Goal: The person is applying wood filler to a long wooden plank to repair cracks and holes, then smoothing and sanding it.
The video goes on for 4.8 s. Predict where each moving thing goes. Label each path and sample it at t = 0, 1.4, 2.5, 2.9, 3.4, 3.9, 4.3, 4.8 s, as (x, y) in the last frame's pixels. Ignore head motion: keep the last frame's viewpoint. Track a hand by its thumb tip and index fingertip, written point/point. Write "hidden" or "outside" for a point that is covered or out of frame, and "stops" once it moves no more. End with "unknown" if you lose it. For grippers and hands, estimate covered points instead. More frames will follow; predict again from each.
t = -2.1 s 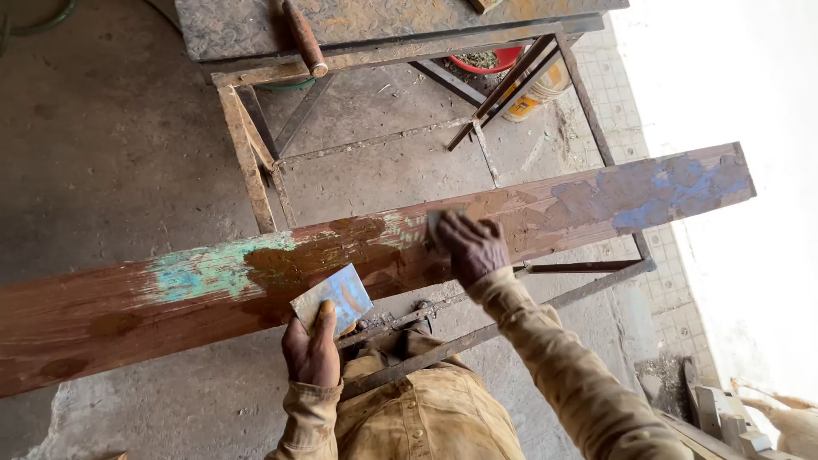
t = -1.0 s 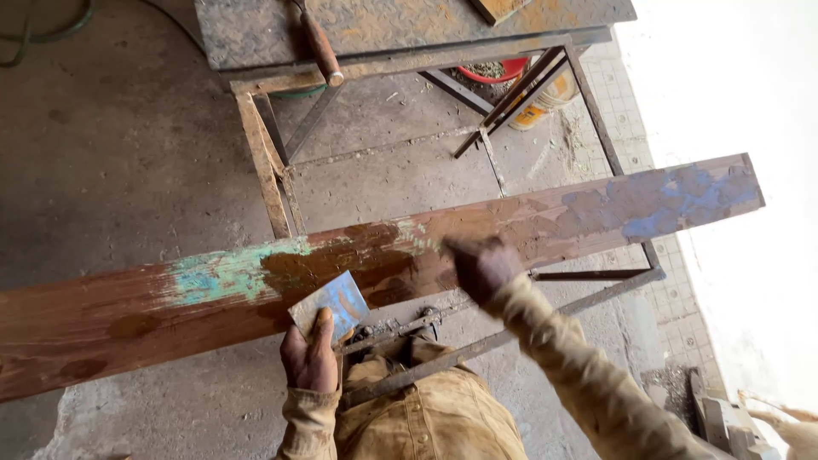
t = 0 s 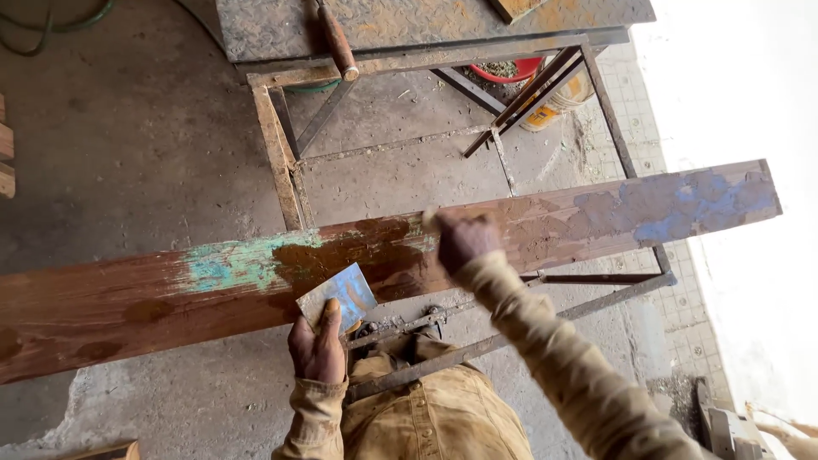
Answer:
shiny rectangular metal scraper blade: (336, 298) (332, 299) (331, 298) (327, 301) (333, 296) (330, 294) (344, 303) (344, 315)
dark rectangular metal scraper blade: (437, 225) (417, 265) (401, 274) (424, 254) (416, 269) (436, 295) (503, 297) (453, 299)
left hand: (332, 305)/(334, 298) (328, 306)/(329, 294) (326, 305)/(328, 294) (323, 306)/(325, 293) (327, 306)/(326, 293) (325, 300)/(326, 290) (338, 307)/(339, 295) (338, 321)/(340, 302)
right hand: (455, 232)/(442, 223) (434, 278)/(414, 251) (424, 286)/(401, 259) (442, 269)/(417, 254) (433, 280)/(416, 254) (430, 311)/(413, 289) (514, 300)/(506, 288) (457, 312)/(454, 283)

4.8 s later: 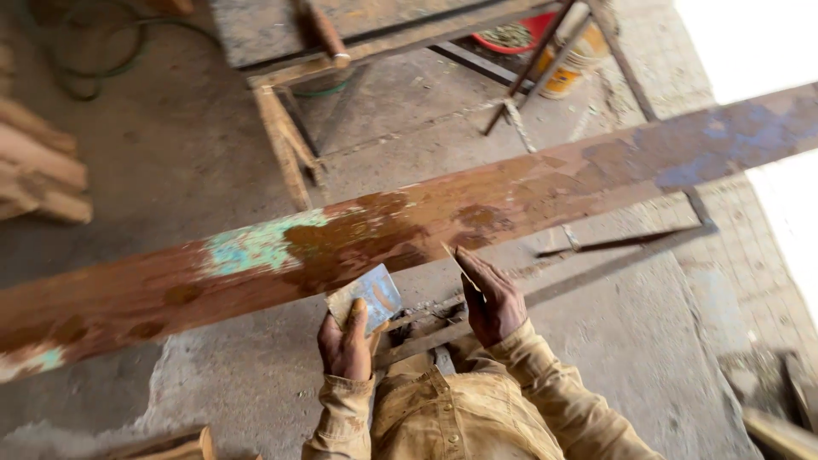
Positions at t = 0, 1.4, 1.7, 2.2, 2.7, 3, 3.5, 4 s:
shiny rectangular metal scraper blade: (364, 299) (531, 306) (584, 351) (630, 431) outside outside outside outside
dark rectangular metal scraper blade: (461, 267) (626, 335) (613, 438) outside outside outside outside outside
left hand: (357, 305)/(359, 288) (533, 302)/(526, 309) (582, 347)/(574, 346) (642, 434)/(631, 424) outside outside outside outside
right hand: (468, 279)/(459, 251) (634, 336)/(627, 330) (620, 442)/(615, 436) outside outside outside outside outside

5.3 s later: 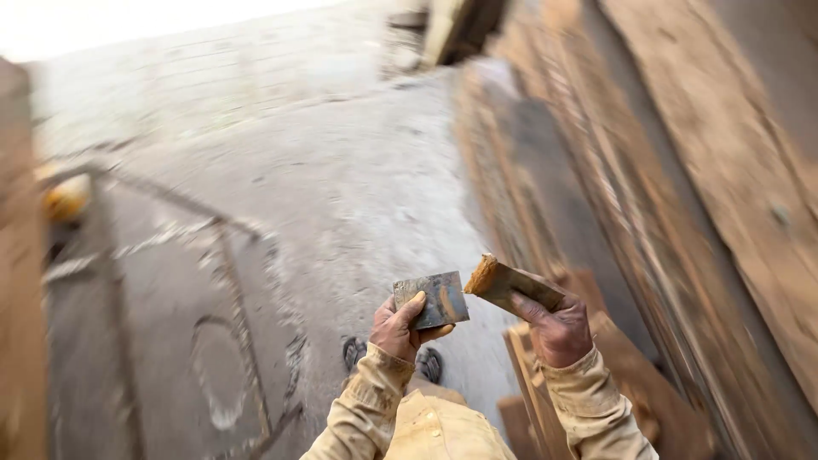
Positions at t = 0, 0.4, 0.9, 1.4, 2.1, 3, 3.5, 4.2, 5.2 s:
shiny rectangular metal scraper blade: (431, 299) (315, 386) outside outside outside (187, 451) (195, 444) (193, 440) (199, 437)
dark rectangular metal scraper blade: (514, 287) (386, 362) outside outside (191, 457) (182, 394) (186, 391) (197, 387) (204, 344)
left hand: (419, 295)/(425, 289) (294, 396)/(308, 373) outside outside outside (172, 459)/(172, 434) (178, 451)/(186, 425) (175, 448)/(179, 421) (183, 446)/(194, 425)
right hand: (518, 301)/(513, 275) (392, 377)/(374, 359) outside outside (207, 456)/outside (200, 386)/(169, 401) (201, 384)/(174, 398) (214, 380)/(183, 394) (214, 341)/(177, 326)

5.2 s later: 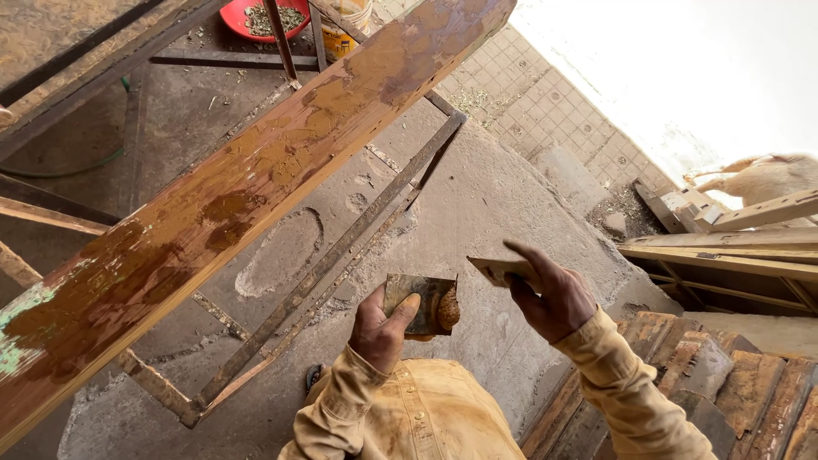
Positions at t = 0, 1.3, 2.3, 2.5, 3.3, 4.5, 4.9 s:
shiny rectangular metal scraper blade: (422, 304) (421, 313) (382, 309) (378, 306) (235, 331) (86, 374) (86, 367)
dark rectangular metal scraper blade: (504, 273) (494, 303) (565, 234) (527, 252) (264, 334) (264, 207) (252, 211)
left hand: (415, 298)/(421, 292) (412, 304)/(421, 294) (371, 303)/(378, 289) (365, 301)/(371, 287) (223, 333)/(232, 318) (76, 376)/(93, 362) (75, 371)/(85, 355)
right hand: (513, 280)/(505, 246) (495, 298)/(480, 287) (580, 217)/(591, 202) (541, 242)/(539, 239) (289, 345)/(258, 332) (282, 212)/(261, 202) (265, 204)/(259, 205)

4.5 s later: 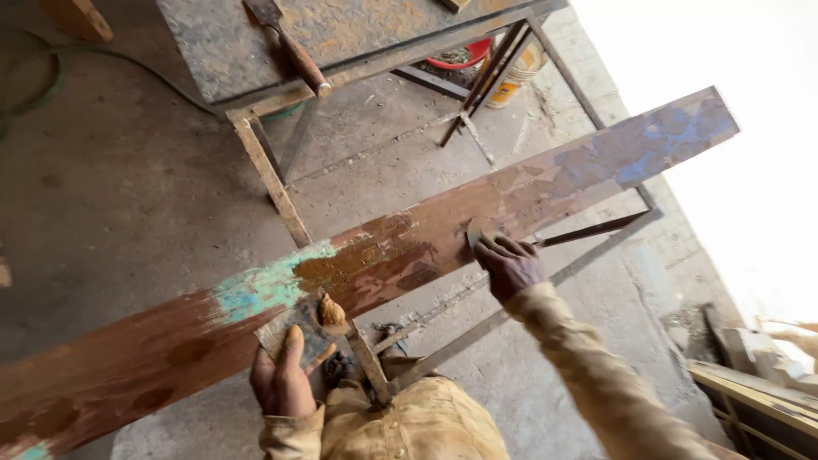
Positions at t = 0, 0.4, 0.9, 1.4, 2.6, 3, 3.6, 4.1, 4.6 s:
shiny rectangular metal scraper blade: (298, 332) (301, 326) (305, 328) (305, 329) (289, 329) (283, 330) (273, 338) (266, 342) (291, 332)
dark rectangular metal scraper blade: (477, 240) (463, 238) (465, 261) (461, 257) (497, 269) (493, 267) (508, 262) (496, 271) (513, 281)
left hand: (294, 331)/(302, 322) (296, 326)/(299, 313) (300, 327)/(305, 312) (299, 330)/(306, 321) (282, 330)/(284, 316) (277, 330)/(282, 320) (264, 339)/(274, 331) (259, 343)/(263, 328) (282, 334)/(288, 317)
right hand: (492, 251)/(477, 235) (485, 240)/(467, 234) (482, 267)/(455, 260) (471, 264)/(443, 256) (493, 269)/(486, 273) (482, 271)/(510, 259) (517, 274)/(510, 264) (495, 288)/(484, 272) (516, 286)/(517, 273)

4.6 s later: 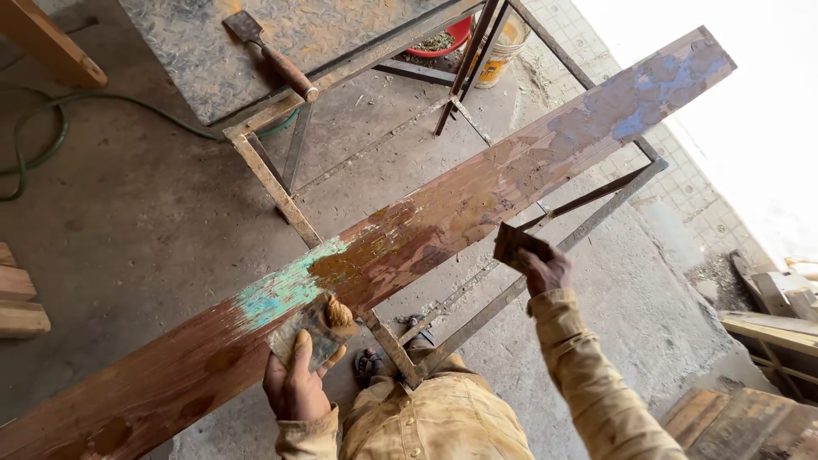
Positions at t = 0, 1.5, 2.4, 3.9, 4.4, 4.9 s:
dark rectangular metal scraper blade: (519, 248) (437, 243) (417, 260) (398, 251) (410, 248) (419, 211)
right hand: (522, 252)/(522, 239) (452, 259)/(427, 247) (432, 264)/(414, 263) (414, 258)/(396, 243) (424, 242)/(399, 231) (427, 218)/(407, 207)

